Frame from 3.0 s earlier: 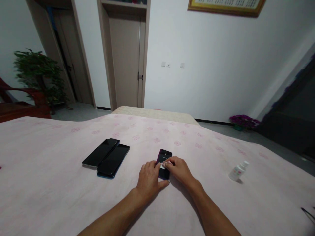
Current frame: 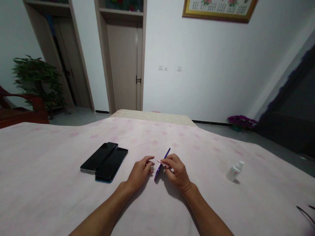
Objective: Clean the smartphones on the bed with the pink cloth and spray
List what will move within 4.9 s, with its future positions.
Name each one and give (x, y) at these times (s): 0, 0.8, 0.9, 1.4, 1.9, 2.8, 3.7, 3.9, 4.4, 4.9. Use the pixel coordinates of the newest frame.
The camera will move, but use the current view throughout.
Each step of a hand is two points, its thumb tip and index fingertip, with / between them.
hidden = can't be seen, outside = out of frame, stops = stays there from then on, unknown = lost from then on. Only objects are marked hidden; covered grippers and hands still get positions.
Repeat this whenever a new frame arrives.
purple-edged smartphone with white sticker: (162, 163) (160, 166) (159, 164) (155, 165) (153, 166) (149, 161) (148, 163) (148, 163) (150, 163) (151, 162)
small pink cloth: (162, 163) (163, 166) (166, 163) (171, 160) (168, 162) (165, 154) (160, 155) (159, 156) (165, 155) (163, 161)
left hand: (151, 162)/(156, 159) (154, 157)/(155, 157) (151, 157)/(151, 157) (148, 166)/(146, 168) (145, 167)/(145, 167) (146, 163)/(146, 163) (151, 163)/(149, 165) stops
right hand: (168, 165)/(160, 161) (168, 167)/(160, 163) (171, 164)/(163, 160) (169, 160)/(165, 158) (165, 161)/(163, 159) (164, 153)/(162, 151) (158, 156)/(160, 155) (157, 156)/(159, 156) (162, 155)/(162, 156) (168, 163)/(160, 163)

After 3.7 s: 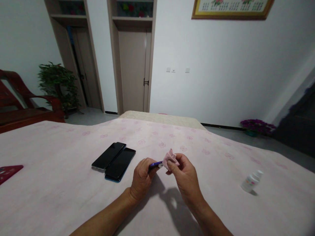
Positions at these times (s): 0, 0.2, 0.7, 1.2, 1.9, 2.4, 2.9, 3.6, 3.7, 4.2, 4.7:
purple-edged smartphone with white sticker: (156, 165) (157, 166) (159, 166) (159, 165) (158, 168) (157, 168) (155, 164) (150, 162) (150, 163) (154, 160) (154, 164)
small pink cloth: (169, 159) (168, 159) (175, 159) (173, 165) (170, 166) (165, 166) (172, 161) (165, 164) (166, 164) (174, 165) (174, 166)
left hand: (159, 166)/(158, 168) (160, 166)/(158, 169) (160, 167)/(159, 169) (160, 166)/(159, 168) (162, 169)/(160, 169) (162, 168)/(161, 169) (157, 163)/(155, 164) (149, 159)/(149, 156) (149, 158)/(148, 155) (151, 161)/(149, 159) (151, 165)/(149, 161)
right hand: (167, 159)/(169, 159) (166, 160)/(168, 159) (171, 158)/(171, 159) (178, 168)/(169, 167) (178, 169)/(168, 167) (174, 168)/(165, 165) (171, 161)/(166, 159) (166, 166)/(160, 160) (167, 167)/(161, 162) (171, 163)/(169, 164) (171, 163)/(169, 167)

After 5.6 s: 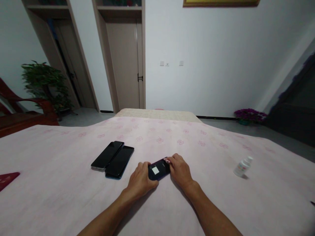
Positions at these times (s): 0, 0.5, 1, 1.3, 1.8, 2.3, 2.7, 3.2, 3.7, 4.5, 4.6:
small pink cloth: (168, 161) (164, 162) (162, 165) (162, 164) (163, 163) (156, 172) (160, 165) (164, 160) (169, 156) (160, 166) (160, 170)
left hand: (155, 181)/(151, 166) (156, 179)/(150, 168) (156, 185)/(152, 168) (153, 184)/(153, 168) (154, 184)/(153, 170) (157, 184)/(153, 170) (159, 181)/(153, 169) (158, 179)/(153, 171) (157, 178)/(152, 173) stops
right hand: (170, 161)/(166, 161) (167, 166)/(163, 165) (167, 168)/(161, 166) (167, 166)/(161, 164) (168, 167)/(162, 164) (163, 174)/(156, 173) (165, 167)/(159, 165) (169, 165)/(163, 162) (171, 158)/(168, 157) (166, 167)/(160, 168) (167, 170)/(160, 172)

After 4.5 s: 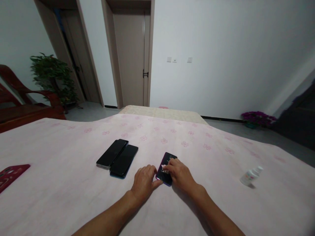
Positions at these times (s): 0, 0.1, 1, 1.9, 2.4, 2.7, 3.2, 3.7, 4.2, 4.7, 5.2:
purple-edged smartphone with white sticker: (166, 168) (167, 169) (168, 167) (161, 156) (163, 159) (160, 157) (157, 156) (153, 155) (157, 157) stops
small pink cloth: (164, 168) (164, 173) (171, 165) (160, 156) (166, 152) (169, 153) (168, 153) (165, 155) (165, 145) stops
left hand: (161, 180)/(156, 176) (161, 180)/(156, 176) (169, 181)/(162, 171) (157, 166)/(157, 168) (157, 169)/(158, 172) (155, 168)/(159, 164) (153, 155)/(153, 159) (157, 157)/(155, 153) (157, 160)/(157, 157) stops
right hand: (170, 170)/(164, 170) (171, 173)/(164, 174) (175, 168)/(169, 166) (166, 160)/(159, 154) (171, 156)/(164, 150) (171, 154)/(166, 150) (169, 154)/(165, 151) (165, 155)/(161, 151) (171, 150)/(164, 144) stops

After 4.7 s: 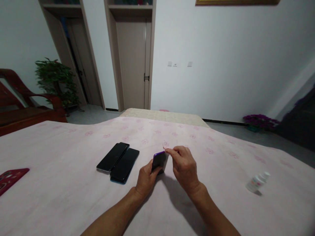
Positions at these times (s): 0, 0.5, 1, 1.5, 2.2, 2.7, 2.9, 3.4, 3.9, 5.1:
purple-edged smartphone with white sticker: (159, 162) (159, 162) (156, 160) (156, 167) (159, 168) (158, 168) (158, 166) (161, 169) (163, 172) (164, 171)
small pink cloth: (166, 150) (166, 149) (167, 160) (160, 161) (158, 168) (161, 164) (163, 162) (167, 158) (169, 160) (165, 169)
left hand: (160, 166)/(161, 161) (160, 166)/(161, 161) (157, 164)/(157, 161) (155, 160)/(156, 156) (163, 189)/(157, 166) (161, 184)/(156, 172) (158, 176)/(156, 173) (154, 165)/(158, 168) (162, 190)/(160, 170) (166, 189)/(160, 170)
right hand: (173, 155)/(164, 150) (173, 154)/(165, 150) (167, 159)/(163, 157) (163, 164)/(157, 161) (163, 168)/(158, 169) (164, 166)/(160, 166) (166, 165)/(161, 162) (170, 160)/(165, 157) (171, 162)/(167, 160) (169, 170)/(165, 171)

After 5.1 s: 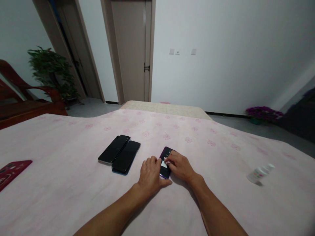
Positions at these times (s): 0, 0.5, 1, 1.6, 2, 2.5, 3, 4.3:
purple-edged smartphone with white sticker: (165, 163) (165, 157) (166, 155) (164, 153) (166, 154) (166, 154) (167, 156) (162, 156)
small pink cloth: (167, 161) (172, 150) (172, 148) (178, 146) (172, 149) (175, 149) (174, 146) (166, 156)
left hand: (168, 179)/(162, 162) (162, 166)/(159, 165) (160, 164)/(158, 165) (159, 163)/(158, 164) (160, 163)/(159, 164) (160, 164)/(159, 165) (161, 165)/(162, 165) (157, 168)/(160, 153)
right hand: (171, 161)/(166, 163) (174, 152)/(169, 150) (174, 150)/(170, 148) (173, 147)/(174, 143) (172, 150)/(168, 147) (175, 150)/(171, 145) (176, 150)/(170, 144) (170, 158)/(165, 158)

